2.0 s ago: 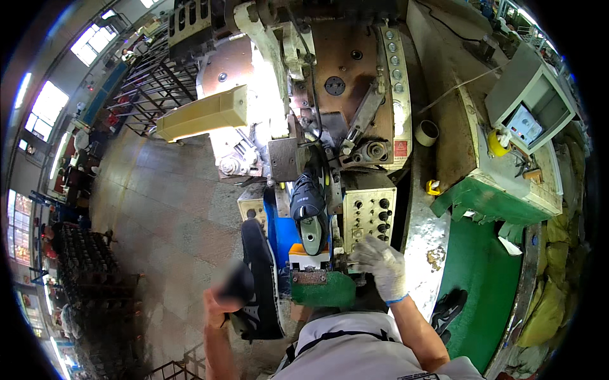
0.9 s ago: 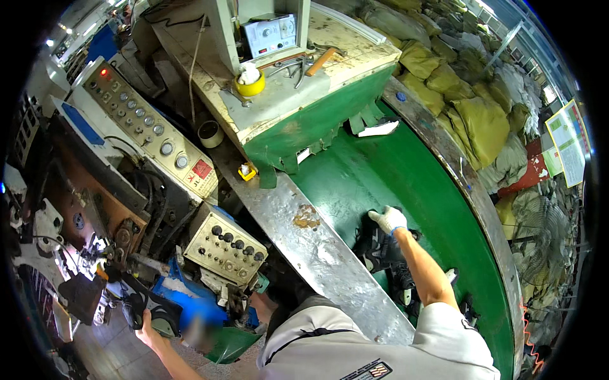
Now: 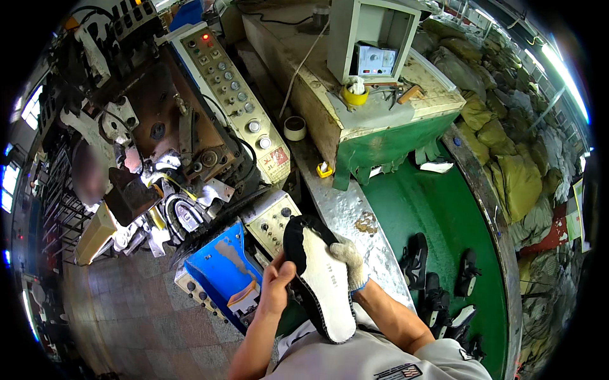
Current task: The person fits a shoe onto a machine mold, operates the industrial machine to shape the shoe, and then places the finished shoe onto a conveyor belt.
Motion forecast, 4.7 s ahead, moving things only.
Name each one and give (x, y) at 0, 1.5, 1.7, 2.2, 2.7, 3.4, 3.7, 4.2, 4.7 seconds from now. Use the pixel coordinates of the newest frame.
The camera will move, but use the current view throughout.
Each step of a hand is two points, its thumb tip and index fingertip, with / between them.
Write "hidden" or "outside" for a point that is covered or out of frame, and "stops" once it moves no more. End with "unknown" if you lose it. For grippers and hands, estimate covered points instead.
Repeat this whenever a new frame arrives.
black sneaker on a last: (319, 277) (345, 240) (363, 255) (450, 275) (448, 276) (445, 278) stops
black sneaker on a last: (435, 164) (435, 164) (435, 164) (435, 164) (435, 164) (433, 174) (401, 203) (276, 234) (214, 245)
left hand: (285, 260)/(292, 244) (317, 214)/(311, 218) (304, 227)/(302, 229) (262, 285)/(251, 281) (255, 285)/(249, 283) (242, 292)/(241, 295) (256, 287)/(248, 286) (243, 223)/(246, 221) (195, 251)/(188, 245)
right hand: (334, 249)/(313, 231) (355, 215)/(347, 208) (363, 213)/(353, 211) (450, 241)/(453, 250) (424, 196)/(426, 201) (435, 176)/(429, 176) (410, 227)/(394, 221) (297, 236)/(286, 235) (234, 236)/(229, 237)

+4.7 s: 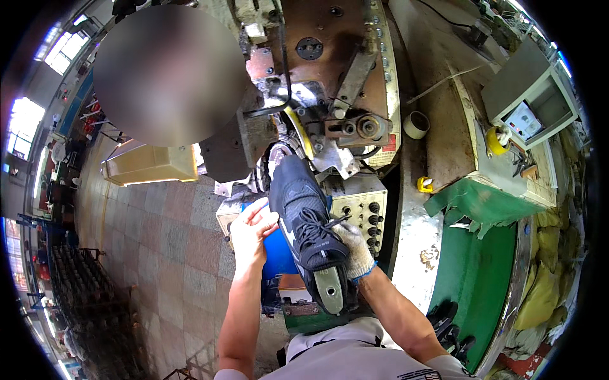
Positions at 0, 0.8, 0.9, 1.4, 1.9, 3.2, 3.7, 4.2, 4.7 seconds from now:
black sneaker on a last: (309, 228) (291, 208) (288, 209) (294, 224) (297, 225) (273, 221) (289, 225) (276, 203) (290, 267)
black sneaker on a last: hidden hidden hidden hidden hidden (453, 227) (458, 240) (406, 275) (315, 267)
left hand: (276, 216)/(267, 201) (264, 205)/(285, 211) (262, 204)/(284, 211) (268, 204)/(288, 211) (276, 209)/(287, 212) (273, 238)/(257, 228) (286, 240)/(272, 228) (277, 245)/(265, 225) (282, 226)/(286, 217)
right hand: (333, 225)/(322, 218) (310, 208)/(305, 195) (308, 208)/(303, 194) (312, 210)/(305, 203) (314, 208)/(310, 201) (460, 221)/(459, 231) (457, 233)/(454, 231) (417, 270)/(397, 261) (342, 251)/(328, 236)

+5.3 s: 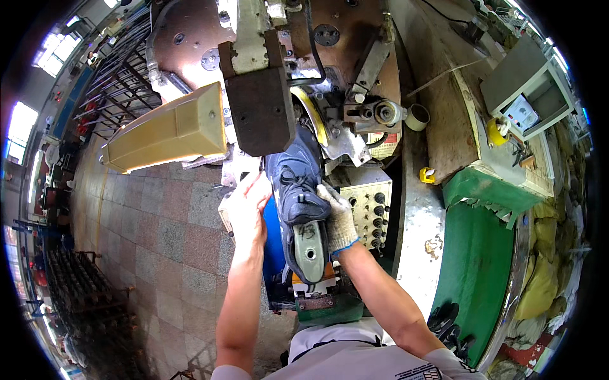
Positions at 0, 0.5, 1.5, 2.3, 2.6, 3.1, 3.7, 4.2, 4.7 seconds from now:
black sneaker on a last: hidden hidden hidden (283, 259) (255, 298) (418, 279) (449, 307) stops
black sneaker on a last: (301, 198) (297, 204) (300, 215) (298, 217) (298, 217) (298, 217) (327, 252) (447, 284) (464, 326)
left hand: (267, 184)/(261, 172) (274, 198)/(296, 198) (290, 224)/(292, 222) (293, 279)/(275, 257) (252, 306)/(241, 284) (291, 245)/(261, 228) (301, 263)/(308, 243) (394, 284)/(394, 282) (338, 264)/(332, 253)
right hand: (322, 189)/(313, 181) (320, 192)/(316, 185) (344, 198)/(337, 195) (397, 240)/(390, 231) (373, 264)/(365, 242) (434, 253)/(426, 247) (442, 260)/(439, 253) (472, 263)/(454, 251) (476, 307)/(469, 310)

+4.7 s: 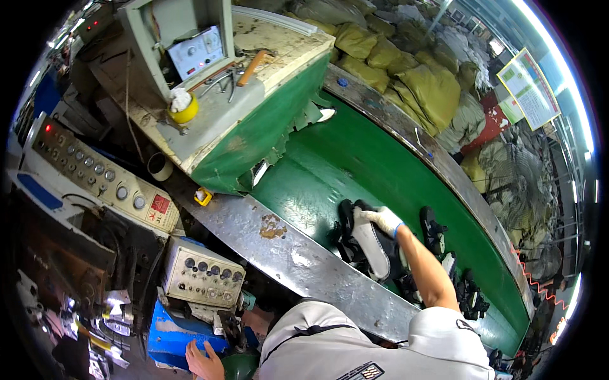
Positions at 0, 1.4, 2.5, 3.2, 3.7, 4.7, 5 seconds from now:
black sneaker on a last: (259, 172) (223, 283) (152, 331) (165, 327) (167, 324) hidden hidden
left hand: (203, 343)/(194, 341) (187, 327)/(187, 320) (141, 351)/(141, 342) (145, 348)/(151, 336) (145, 349)/(155, 340) (154, 362)/(149, 365) (154, 366)/(151, 369)
right hand: (362, 216)/(366, 219) (237, 273)/(224, 282) (142, 330)/(137, 318) (147, 324)/(147, 325) (146, 325)/(150, 322) (312, 198)/(311, 200) (314, 146)/(313, 153)

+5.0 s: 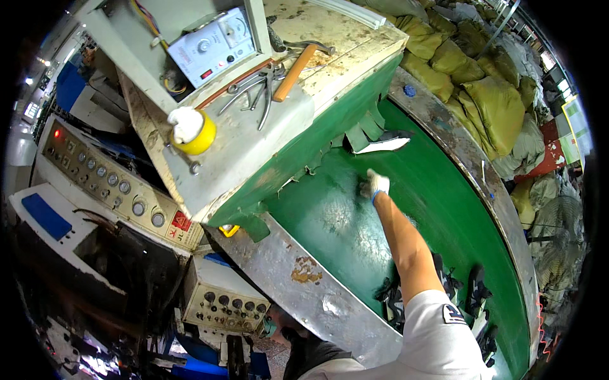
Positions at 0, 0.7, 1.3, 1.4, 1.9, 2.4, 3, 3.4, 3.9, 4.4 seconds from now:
black sneaker on a last: (381, 142) (375, 161) (247, 342) (222, 362) outside (159, 375) (166, 374) (168, 373) (170, 371) (174, 362)
left hand: outside outside outside (179, 378)/(177, 364) (156, 376)/(155, 371) (150, 374)/(147, 367) (161, 373)/(165, 367) (159, 373)/(162, 365) (163, 373)/(162, 366) (164, 373)/(169, 363)
right hand: (366, 169)/(364, 176) (375, 163)/(372, 157) (261, 334)/(252, 333) (234, 353)/(230, 348) (177, 376)/(172, 361) (155, 370)/(150, 354) (155, 369)/(152, 359) (159, 367)/(156, 360) (158, 364)/(160, 360) (164, 358)/(167, 348)

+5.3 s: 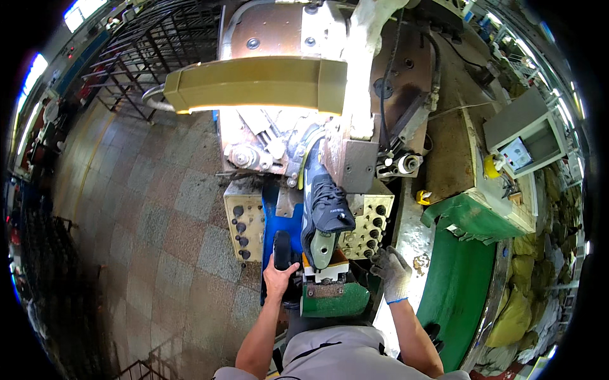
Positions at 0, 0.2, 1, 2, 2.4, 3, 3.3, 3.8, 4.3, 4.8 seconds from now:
black sneaker on a last: (283, 253) (271, 263) (418, 286) (436, 321) stops
black sneaker on a last: (324, 204) (324, 204) (305, 199) (405, 285) (420, 300) (440, 310) (444, 300) (449, 301) stops
left hand: (297, 265)/(283, 254) (284, 281)/(269, 265) (336, 222)/(296, 196) (378, 282)/(375, 281) (436, 285)/(432, 279) (346, 261)/(344, 249) (332, 269)/(324, 263) (335, 269)/(329, 265) (345, 270)/(341, 270) (344, 270)/(340, 269)
right hand: (394, 256)/(389, 248) (397, 258)/(390, 249) (424, 307)/(424, 299) (449, 273)/(427, 257) (451, 300)/(442, 276) (449, 289)/(451, 298) (433, 299)/(444, 296) (423, 267)/(428, 267) (447, 225)/(444, 239) (446, 234)/(446, 239)

